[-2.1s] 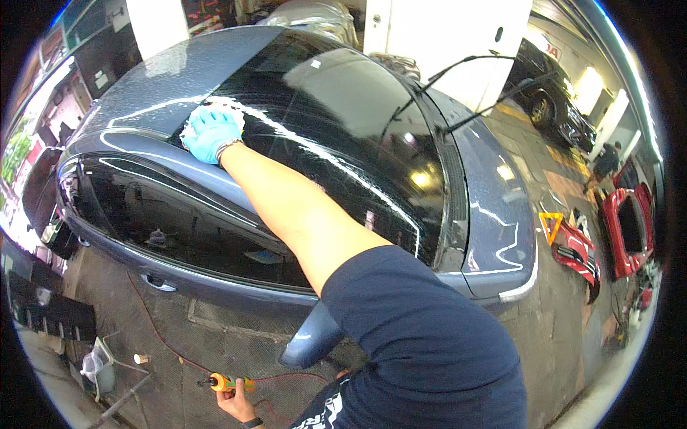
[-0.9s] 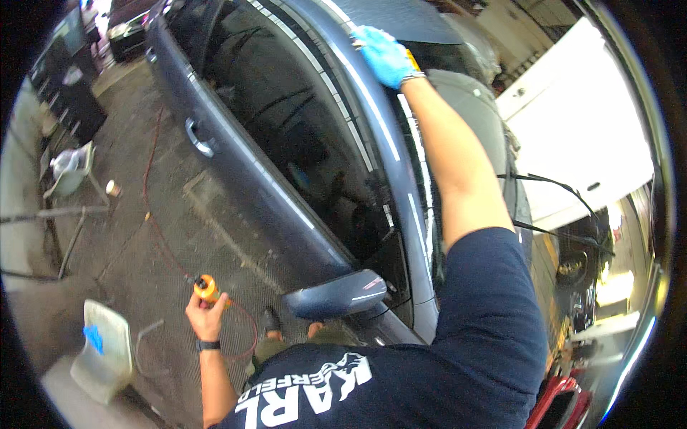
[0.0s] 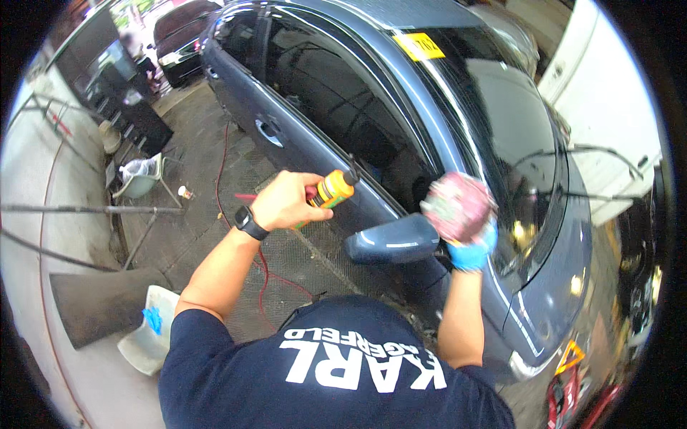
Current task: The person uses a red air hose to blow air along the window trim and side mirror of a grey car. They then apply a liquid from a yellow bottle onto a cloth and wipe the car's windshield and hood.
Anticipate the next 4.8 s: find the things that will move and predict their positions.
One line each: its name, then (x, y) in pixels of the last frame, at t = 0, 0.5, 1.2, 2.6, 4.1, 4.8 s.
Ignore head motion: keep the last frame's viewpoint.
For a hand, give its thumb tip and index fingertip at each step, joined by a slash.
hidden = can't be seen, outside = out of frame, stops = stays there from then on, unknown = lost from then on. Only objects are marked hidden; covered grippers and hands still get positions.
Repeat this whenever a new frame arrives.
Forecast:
yellow bottle with black cap: (332, 189) (306, 201) (312, 196) (310, 192) (251, 217) (219, 238)
pink and white cloth pad: (457, 206) (335, 206) (341, 201) (410, 49) (434, 43) (486, 45)
left hand: (327, 216)/(323, 187) (287, 216)/(285, 201) (292, 206)/(289, 194) (324, 204)/(314, 196) (262, 215)/(244, 210) (232, 240)/(211, 230)
right hand: (488, 207)/(470, 186) (361, 185)/(335, 176) (365, 183)/(345, 173) (395, 48)/(395, 44) (427, 51)/(423, 39) (481, 46)/(480, 40)

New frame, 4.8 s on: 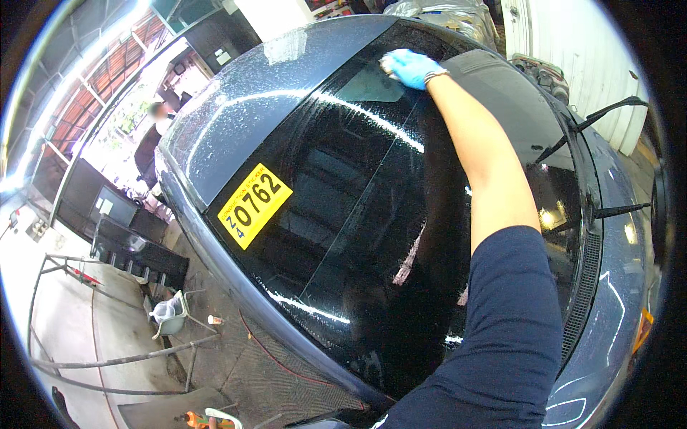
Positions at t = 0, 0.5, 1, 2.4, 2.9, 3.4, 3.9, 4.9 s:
yellow bottle with black cap: (204, 421) (208, 403) outside outside (254, 400) (229, 428) (235, 407) (236, 420)
pink and white cloth pad: (396, 64) (233, 207) (436, 85) (388, 132) (367, 268) (478, 104) (403, 282) (520, 140)
left hand: (213, 422)/(198, 415) (214, 400)/(209, 401) outside (240, 426)/(232, 425) (261, 400)/(255, 398) outside/(222, 421) (240, 406)/(236, 405) (243, 421)/(228, 412)
right hand: (391, 73)/(385, 63) (220, 222)/(224, 213) (430, 78)/(433, 76) (374, 141)/(376, 129) (351, 285)/(343, 260) (471, 102)/(472, 96) (376, 295)/(380, 279) (518, 132)/(517, 133)

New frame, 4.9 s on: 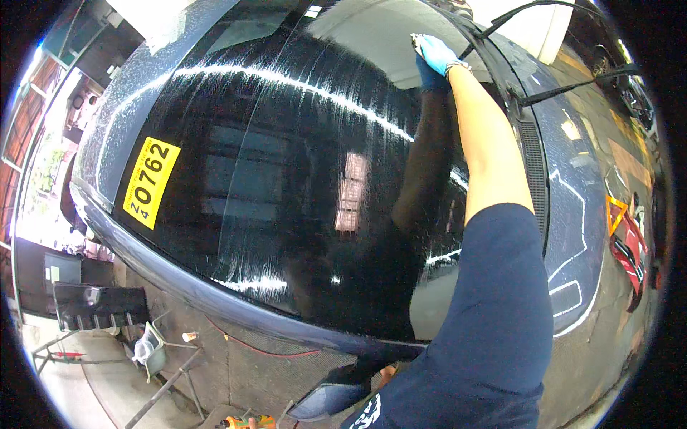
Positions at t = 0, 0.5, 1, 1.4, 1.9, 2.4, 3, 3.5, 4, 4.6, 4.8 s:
yellow bottle with black cap: (247, 423) (243, 388) (238, 397) (236, 410) (238, 394) (235, 390) (237, 408) (240, 423) (232, 394) (225, 393) (220, 386)
pink and white cloth pad: (422, 46) (418, 287) (452, 112) (470, 72) (471, 217) (492, 239) (477, 78) (490, 100) (500, 230) (304, 249) (294, 263)
left hand: (252, 421)/(235, 417) (251, 387)/(242, 385) (245, 395)/(233, 391) (241, 411)/(217, 405) (241, 391)/(236, 389) (236, 386)/(234, 387) (213, 428)/(212, 428) (225, 424)/(225, 426) (232, 391)/(229, 391) (227, 390)/(226, 388) (222, 383)/(221, 382)
right hand: (418, 38)/(418, 41) (402, 314)/(396, 289) (448, 122)/(444, 106) (468, 63)/(466, 68) (461, 237)/(459, 214) (474, 246)/(487, 224) (473, 78)/(473, 74) (485, 101)/(485, 97) (492, 228)/(496, 224) (276, 273)/(260, 244) (265, 294)/(244, 272)

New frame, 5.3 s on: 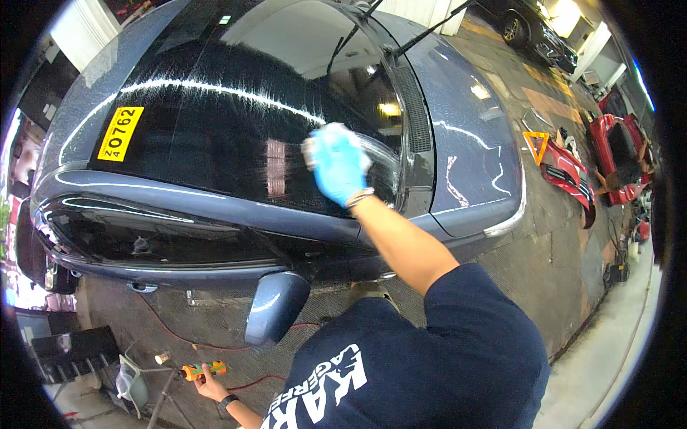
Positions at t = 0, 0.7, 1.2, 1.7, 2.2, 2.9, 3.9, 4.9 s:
yellow bottle with black cap: (202, 371) (205, 376) (197, 364) (200, 366) (195, 356) hidden (197, 355) (219, 381)
pink and white cloth pad: (333, 151) (386, 134) (214, 82) (389, 96) (202, 62) (329, 38) (360, 50) (268, 20)
left hand: (203, 366)/(199, 368) (206, 371)/(204, 374) (196, 358)/(192, 360) (203, 362)/(197, 365) (197, 351)/(180, 354) (205, 368)/(199, 371) (198, 351)/(187, 353) (221, 376)/(215, 379)
right hand: (315, 150)/(319, 149) (376, 134)/(380, 123) (190, 89)/(195, 78) (383, 90)/(385, 93) (185, 70)/(190, 72) (317, 30)/(322, 36) (356, 41)/(361, 49) (259, 18)/(265, 19)

